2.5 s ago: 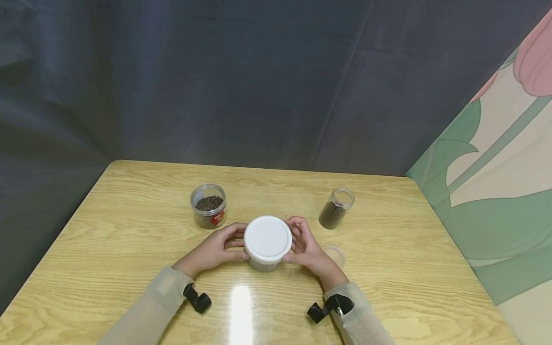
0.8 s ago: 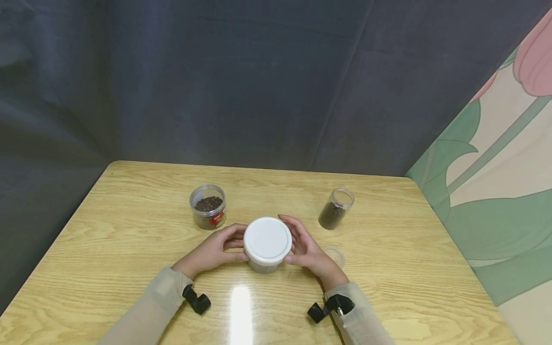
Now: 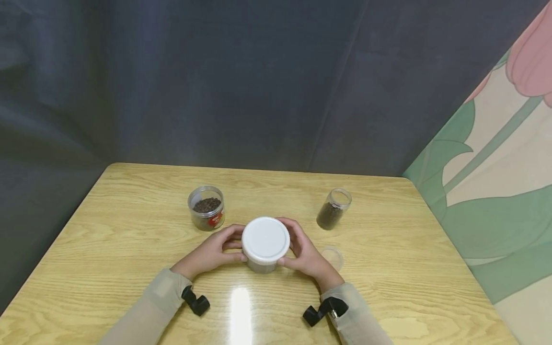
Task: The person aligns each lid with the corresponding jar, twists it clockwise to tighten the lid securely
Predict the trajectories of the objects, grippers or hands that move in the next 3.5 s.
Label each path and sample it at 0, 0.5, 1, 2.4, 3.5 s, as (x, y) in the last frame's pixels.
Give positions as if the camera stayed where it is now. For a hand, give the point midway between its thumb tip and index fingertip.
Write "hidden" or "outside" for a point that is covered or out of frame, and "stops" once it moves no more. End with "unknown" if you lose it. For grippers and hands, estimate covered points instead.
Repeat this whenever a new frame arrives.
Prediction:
white round lid: (266, 240) (265, 234) (267, 222) (268, 203) (268, 204)
wide clear jar with dark contents: (263, 267) (263, 261) (264, 248) (265, 227) (267, 227)
left hand: (256, 243) (255, 238) (256, 229) (256, 211) (260, 215)
right hand: (282, 238) (282, 234) (285, 226) (288, 208) (310, 216)

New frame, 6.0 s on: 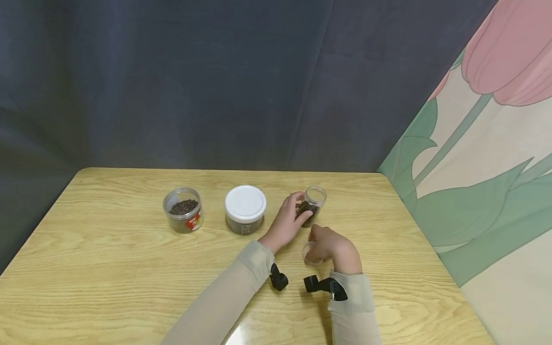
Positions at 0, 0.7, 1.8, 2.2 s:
narrow clear jar with dark contents: (311, 206) (308, 215) (302, 225) (300, 226)
small translucent lid: (312, 253) (322, 238) (332, 209) (327, 206)
left hand: (313, 201) (310, 208) (303, 219) (301, 221)
right hand: (314, 250) (328, 234) (339, 203) (335, 205)

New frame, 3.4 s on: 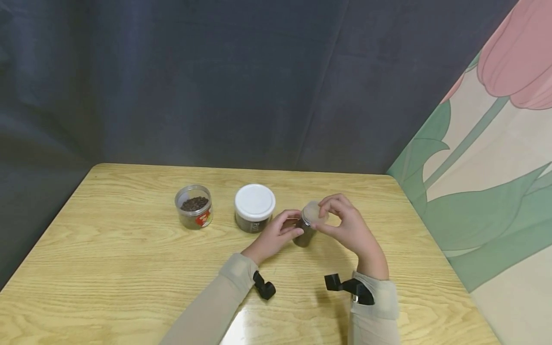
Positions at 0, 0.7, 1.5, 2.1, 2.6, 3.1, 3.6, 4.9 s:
right hand: (324, 223) (323, 224) (324, 213) stops

